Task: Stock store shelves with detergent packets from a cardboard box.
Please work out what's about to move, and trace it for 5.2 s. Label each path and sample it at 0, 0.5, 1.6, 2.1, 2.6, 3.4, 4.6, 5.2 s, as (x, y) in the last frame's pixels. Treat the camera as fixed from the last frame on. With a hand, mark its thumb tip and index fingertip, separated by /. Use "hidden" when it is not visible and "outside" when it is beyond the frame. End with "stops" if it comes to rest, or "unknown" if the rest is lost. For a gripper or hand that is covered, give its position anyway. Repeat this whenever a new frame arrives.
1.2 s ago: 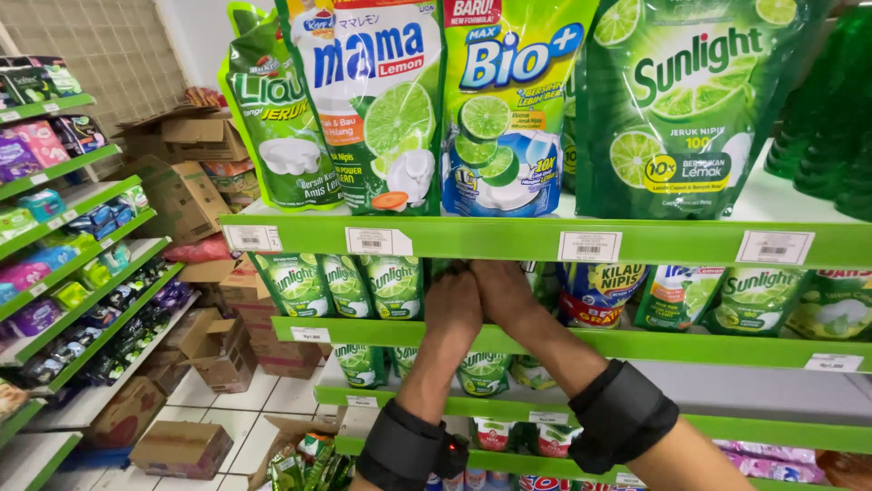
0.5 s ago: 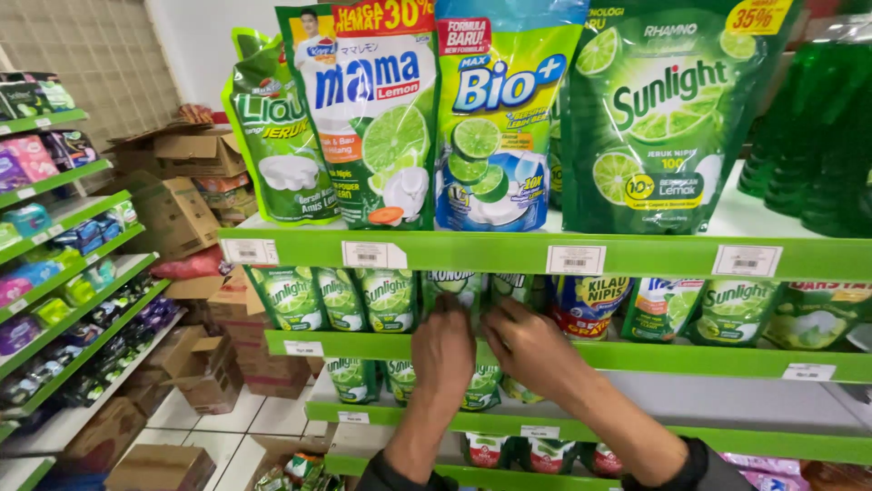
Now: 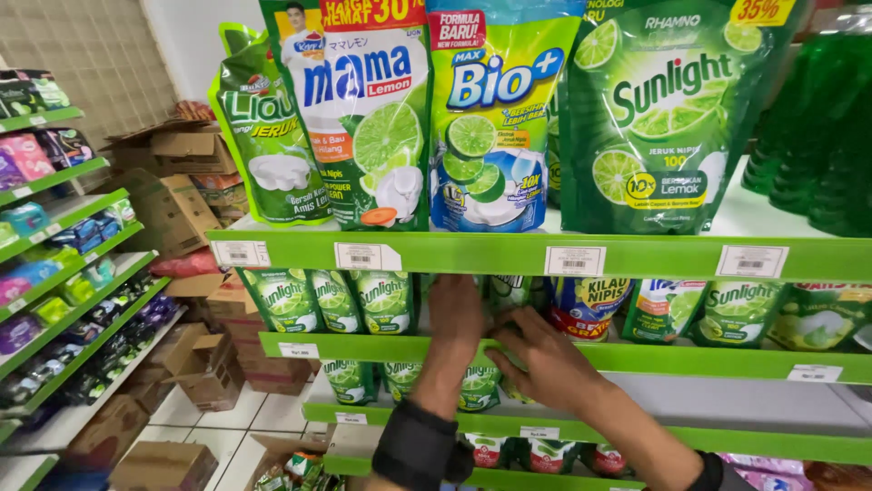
left hand: (471, 290)/(467, 267) (465, 270)/(467, 256) (495, 371)/(480, 351) outside unknown
right hand: (493, 357)/(495, 342) (495, 361)/(497, 342) (539, 399)/(531, 367) unknown

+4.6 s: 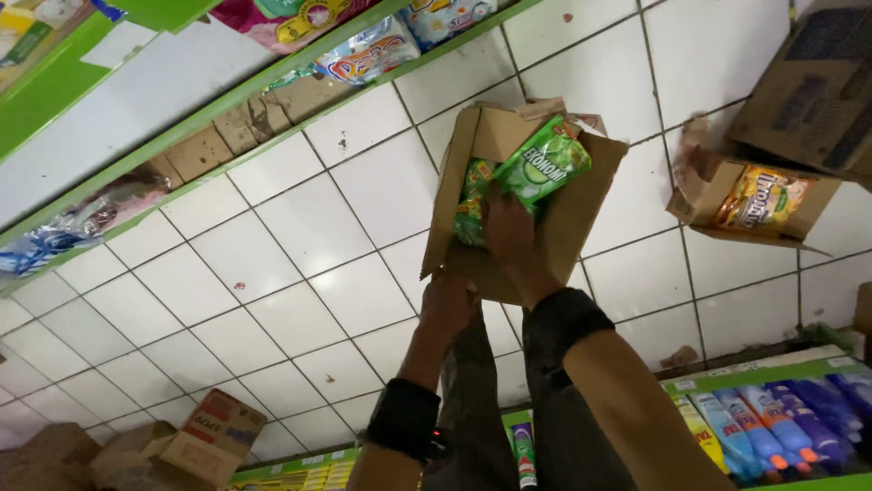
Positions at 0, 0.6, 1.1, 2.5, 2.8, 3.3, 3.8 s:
bunch of green detergent packets: (476, 207) (476, 207) (507, 246) hidden outside outside outside
left hand: (472, 297)/(473, 292) (471, 293)/(475, 284) (485, 298)/(468, 238) unknown
right hand: (482, 201)/(492, 180) (528, 213)/(533, 210) (533, 316)/(532, 307) unknown

